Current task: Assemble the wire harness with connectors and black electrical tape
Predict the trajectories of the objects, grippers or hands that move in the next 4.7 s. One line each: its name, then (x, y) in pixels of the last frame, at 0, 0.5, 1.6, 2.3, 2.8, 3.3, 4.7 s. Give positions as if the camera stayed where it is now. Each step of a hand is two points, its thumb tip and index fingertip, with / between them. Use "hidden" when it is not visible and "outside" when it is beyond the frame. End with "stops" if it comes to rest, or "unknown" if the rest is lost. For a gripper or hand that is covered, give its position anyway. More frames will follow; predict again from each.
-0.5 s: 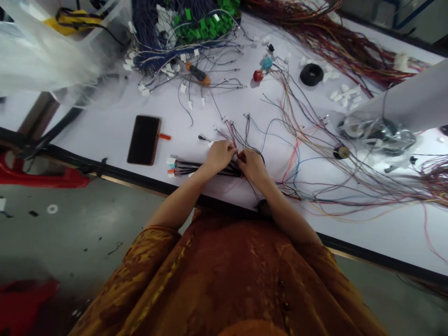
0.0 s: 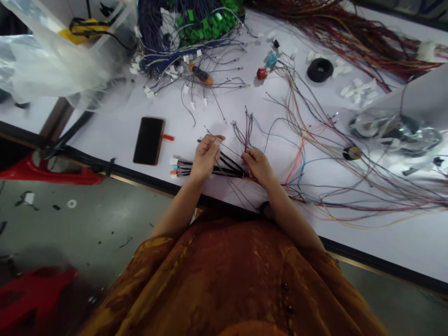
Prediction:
multicolored wire harness with black taped branches: (246, 175) (246, 175) (246, 174) (244, 174) (243, 175) (243, 175) (237, 172)
left hand: (223, 138)/(218, 145) (210, 147)/(210, 151) (244, 131)/(241, 137) (235, 129)/(233, 140) (236, 121)/(235, 132) (227, 124)/(224, 126) (200, 140)/(202, 138)
right hand: (244, 155)/(243, 159) (245, 155)/(242, 160) (245, 158)/(243, 158) (243, 159)/(244, 156) (240, 162)/(242, 157) (240, 159)/(243, 161) (211, 138)/(213, 142)

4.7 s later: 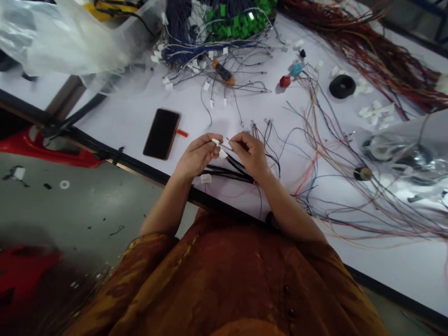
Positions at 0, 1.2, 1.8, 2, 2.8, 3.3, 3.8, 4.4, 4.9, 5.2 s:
white connector with thin wires: (216, 142) (220, 152) (224, 154) (215, 149) hidden hidden hidden hidden hidden hidden
left hand: (218, 142)/(221, 140) (220, 145)/(219, 150) (225, 152)/(221, 152) (217, 147)/(212, 148) (263, 156)/(267, 155) (264, 174)/(263, 170) (267, 177)/(261, 171) (266, 175)/(262, 169) (263, 149)/(265, 151) (261, 152)/(260, 149)
right hand: (231, 142)/(232, 146) (228, 155)/(229, 160) (226, 156)/(228, 162) (250, 151)/(249, 156) (278, 147)/(282, 149) (335, 159)/(331, 157) (371, 180)/(364, 180) (363, 196)/(364, 191) (279, 158)/(277, 160) (279, 160)/(286, 166)

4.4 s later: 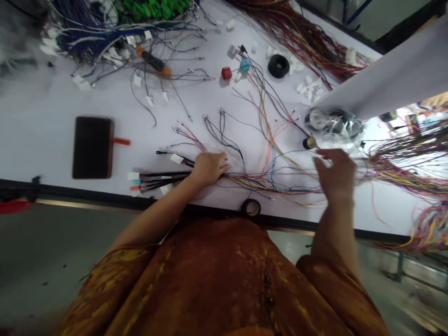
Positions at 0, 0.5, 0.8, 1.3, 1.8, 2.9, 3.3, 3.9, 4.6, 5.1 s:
left hand: (230, 165)/(226, 160) (218, 140)/(221, 141) (217, 143)/(217, 141) (215, 132)/(216, 133) (209, 127)/(207, 131) (193, 131)/(187, 142) (195, 124)/(188, 136) (198, 116)/(192, 124) (212, 123)/(209, 123) (236, 158)/(236, 160)
right hand: (310, 162)/(310, 158) (236, 146)/(236, 148) (237, 147)/(245, 151) (234, 154)/(244, 155) (238, 147)/(236, 154) (242, 149)/(243, 155) (239, 156)/(238, 159) (236, 163)/(235, 165) (239, 162)/(240, 167) (239, 162)/(240, 167)

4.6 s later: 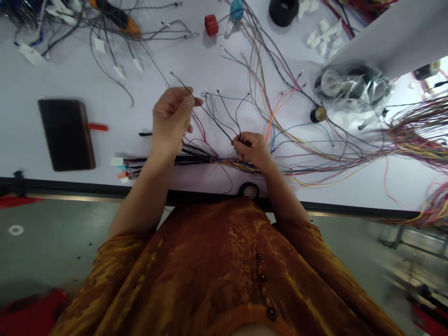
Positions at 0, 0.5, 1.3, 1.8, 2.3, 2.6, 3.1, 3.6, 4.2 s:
left hand: (194, 95)/(191, 95) (229, 137)/(230, 140) (227, 139)/(228, 141) (212, 119)/(207, 123) (191, 96)/(194, 101) (203, 114)/(207, 114) (175, 94)/(174, 100) (234, 115)/(229, 121) (179, 109)/(172, 124)
right hand: (232, 143)/(234, 148) (233, 143)/(235, 148) (231, 138)/(234, 145) (245, 126)/(244, 136) (247, 126)/(246, 136) (250, 125)/(248, 136) (245, 129)/(244, 137) (246, 128)/(242, 137) (245, 128)/(252, 129)

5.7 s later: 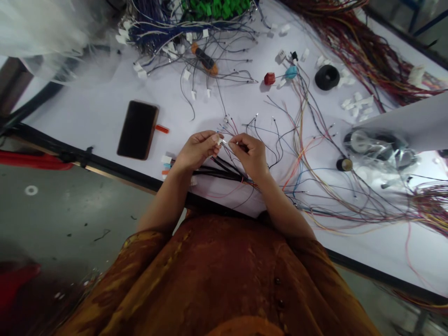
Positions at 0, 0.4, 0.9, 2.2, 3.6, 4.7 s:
black electrical tape roll: (264, 217) (264, 217) (264, 217) (264, 217) (255, 154) (245, 143)
white connector with thin wires: (221, 142) (219, 143) (225, 144) (205, 145) (209, 142) (211, 143)
left hand: (223, 134)/(223, 138) (223, 134)/(221, 140) (227, 141)/(224, 144) (221, 146)/(218, 150) (222, 143)/(217, 147) (228, 145)/(220, 147)
right hand: (230, 143)/(231, 149) (229, 146)/(232, 151) (230, 145)/(232, 152) (239, 160)/(236, 161) (257, 157)/(261, 144) (246, 146)/(242, 141)

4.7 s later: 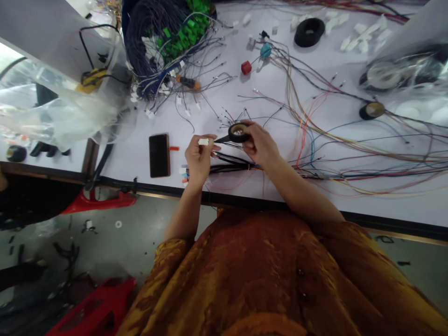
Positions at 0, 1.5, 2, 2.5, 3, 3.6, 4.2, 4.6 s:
black electrical tape roll: (239, 133) (241, 149) (252, 138) (239, 131) (257, 136) (245, 154) (242, 129) (257, 135)
white connector with thin wires: (204, 142) (202, 128) (205, 139) (244, 173) (201, 124) (224, 122) (231, 179) (199, 134)
multicolored wire harness with black taped branches: (250, 165) (249, 164) (250, 160) (252, 156) (247, 158) stops
left hand: (217, 138)/(213, 143) (234, 125)/(236, 132) (227, 129)/(229, 135) (247, 153)/(246, 157) (243, 132)/(240, 137) (254, 132)/(252, 139) (247, 149)/(248, 148) (241, 133)/(240, 137)
right hand: (237, 135)/(233, 132) (244, 155)/(242, 143) (250, 143)/(253, 129) (242, 129)/(246, 125) (256, 133)/(259, 126) (244, 159)/(239, 159) (237, 124)/(240, 118) (256, 134)/(254, 126)

